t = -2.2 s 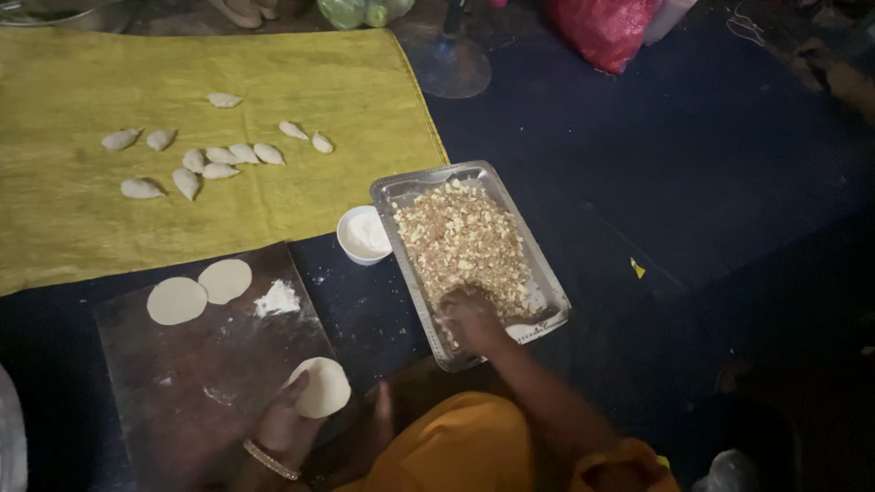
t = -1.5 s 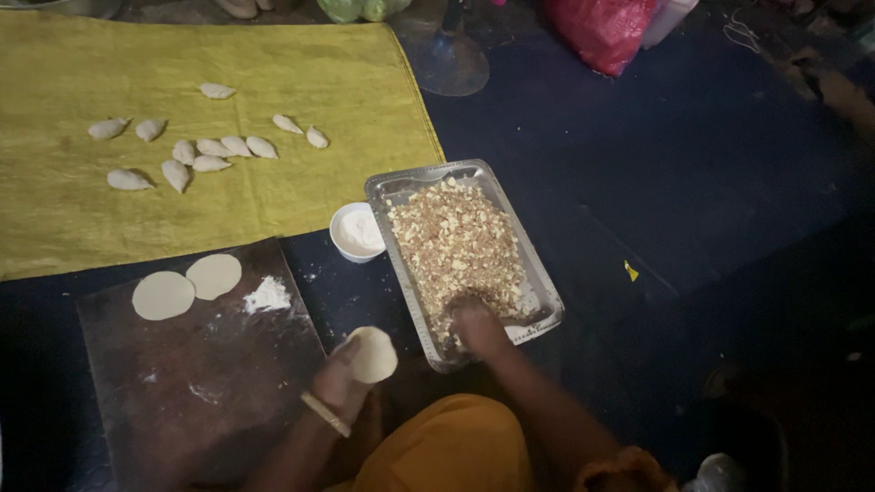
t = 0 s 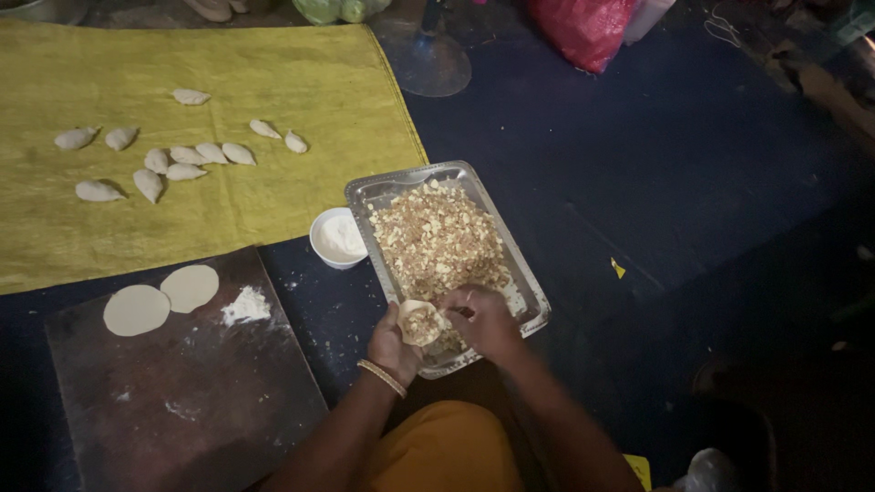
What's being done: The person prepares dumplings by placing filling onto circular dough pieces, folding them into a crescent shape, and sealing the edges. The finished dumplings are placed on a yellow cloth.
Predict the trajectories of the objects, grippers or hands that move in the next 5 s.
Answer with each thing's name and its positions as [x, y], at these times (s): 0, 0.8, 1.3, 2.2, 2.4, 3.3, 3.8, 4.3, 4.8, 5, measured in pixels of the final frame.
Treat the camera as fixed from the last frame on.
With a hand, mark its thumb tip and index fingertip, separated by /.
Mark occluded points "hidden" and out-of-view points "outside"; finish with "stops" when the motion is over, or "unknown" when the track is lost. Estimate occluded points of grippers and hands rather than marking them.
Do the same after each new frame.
left hand: [391, 302]/[423, 302] [393, 301]/[426, 311] [383, 298]/[425, 301] [394, 295]/[432, 304] [394, 295]/[435, 303] [377, 293]/[428, 297] [374, 288]/[419, 281] [377, 290]/[423, 287] [417, 311]/[420, 312] [394, 304]/[412, 302]
right hand: [443, 313]/[442, 308] [424, 326]/[423, 317] [445, 327]/[433, 309] [441, 312]/[435, 305] [445, 310]/[447, 304] [457, 314]/[454, 295] [442, 323]/[443, 311] [453, 302]/[453, 297] [479, 282]/[480, 276] [467, 293]/[471, 289]

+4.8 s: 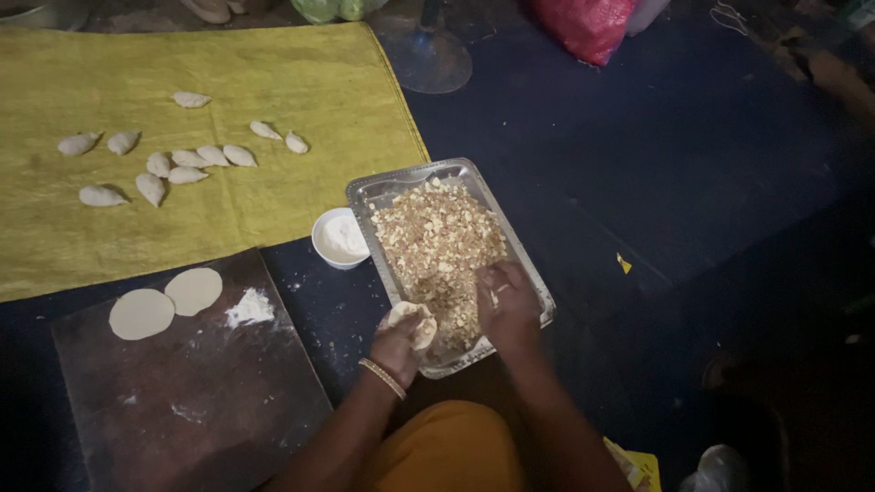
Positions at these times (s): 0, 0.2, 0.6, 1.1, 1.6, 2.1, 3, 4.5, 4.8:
dough wrapper (dumpling): [413, 325] [415, 328] [393, 337] [411, 349] [432, 327] [375, 339] [205, 418] [211, 425] [220, 411]
left hand: [419, 312]/[423, 313] [396, 305]/[415, 303] [365, 315]/[390, 313] [377, 311]/[420, 317] [431, 314]/[444, 310] [389, 340]/[388, 321] [207, 415]/[218, 382] [198, 407]/[229, 395] [217, 419]/[228, 398]
right hand: [480, 282]/[482, 276] [469, 293]/[474, 289] [461, 302]/[466, 303] [418, 343]/[408, 333] [490, 286]/[494, 292] [501, 298]/[496, 283] [262, 390]/[253, 359] [233, 409]/[231, 403] [242, 397]/[241, 391]

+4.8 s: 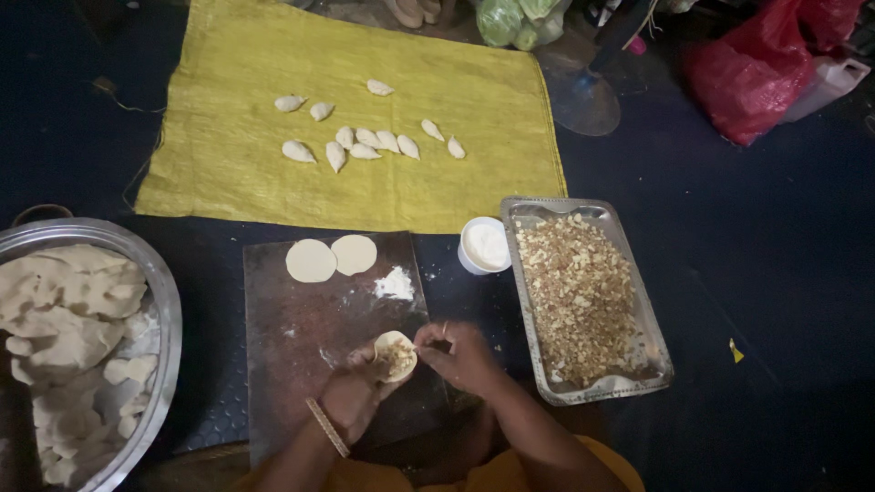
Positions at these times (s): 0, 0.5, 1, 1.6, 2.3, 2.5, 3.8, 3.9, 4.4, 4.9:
left hand: [391, 362]/[392, 348] [369, 343]/[392, 344] [366, 334]/[390, 336] [371, 330]/[394, 334] [374, 340]/[399, 342] [377, 343]/[400, 345] [388, 347]/[397, 336] [389, 348]/[398, 336] [393, 350]/[402, 339] [401, 354]/[401, 341]
right hand: [419, 350]/[417, 345] [415, 353]/[412, 344] [508, 294]/[504, 291] [545, 333]/[550, 320] [415, 354]/[414, 342] [404, 357]/[402, 360] [441, 342]/[438, 312] [421, 359]/[419, 336] [422, 351]/[419, 342] [416, 353]/[414, 343]

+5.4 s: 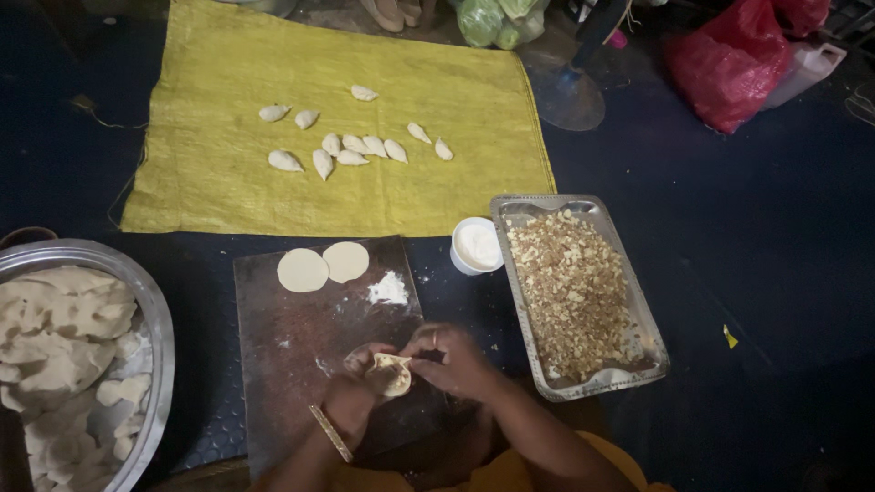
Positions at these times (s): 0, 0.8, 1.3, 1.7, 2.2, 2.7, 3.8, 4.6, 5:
dough wrapper (dumpling): [391, 374] [392, 372] [393, 363] [389, 368] [391, 374] [393, 372] [394, 351] [402, 348] [391, 347]
left hand: [396, 368]/[396, 356] [389, 363]/[396, 360] [396, 368]/[399, 350] [392, 376]/[387, 360] [398, 373]/[390, 363] [390, 370]/[393, 363] [395, 364]/[399, 337] [399, 366]/[402, 341] [390, 363]/[389, 345]
right hand: [407, 367]/[404, 359] [411, 370]/[406, 363] [415, 359]/[410, 352] [412, 368]/[406, 359] [404, 373]/[399, 362] [408, 371]/[404, 366] [414, 349]/[410, 346] [415, 348]/[416, 342] [405, 354]/[403, 349]

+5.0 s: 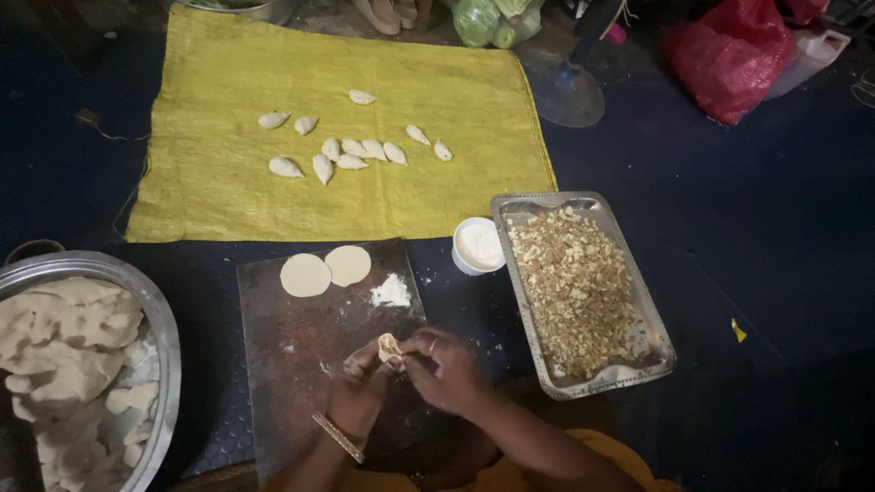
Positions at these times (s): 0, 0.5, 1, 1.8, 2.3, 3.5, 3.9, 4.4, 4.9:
dough wrapper (dumpling): [390, 350] [395, 349] [391, 360] [395, 355] [399, 352] [408, 358] [409, 356] [413, 357] [414, 365]
left hand: [390, 367]/[389, 348] [392, 366]/[391, 352] [380, 351]/[394, 349] [385, 359]/[389, 344] [387, 365]/[396, 348] [403, 375]/[408, 356] [422, 391]/[408, 343] [424, 393]/[407, 341] [429, 393]/[417, 349]
right hand: [404, 357]/[401, 352] [403, 358]/[402, 353] [402, 365]/[401, 360] [406, 359]/[408, 357] [410, 351]/[413, 344] stops

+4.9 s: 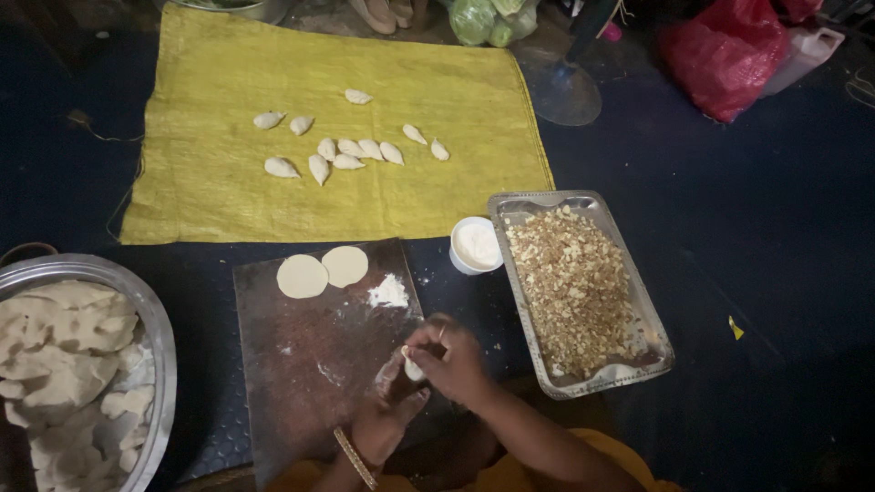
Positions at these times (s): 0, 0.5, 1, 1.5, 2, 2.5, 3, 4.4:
dough wrapper (dumpling): [413, 365] [412, 367] [411, 383] [415, 384] [416, 388] [407, 381] [421, 373] [245, 177]
left hand: [428, 394]/[415, 349] [433, 401]/[409, 344] [392, 361]/[416, 373] [406, 370]/[424, 371] [416, 384]/[425, 377] [397, 363]/[414, 365] [374, 348]/[414, 345] [239, 343]/[238, 340]
right hand: [412, 350]/[413, 344] [409, 352]/[411, 345] [413, 353]/[408, 352] [412, 343]/[424, 355] [412, 347]/[422, 359] [421, 330]/[418, 336] [411, 321]/[405, 304] [295, 266]/[289, 248]

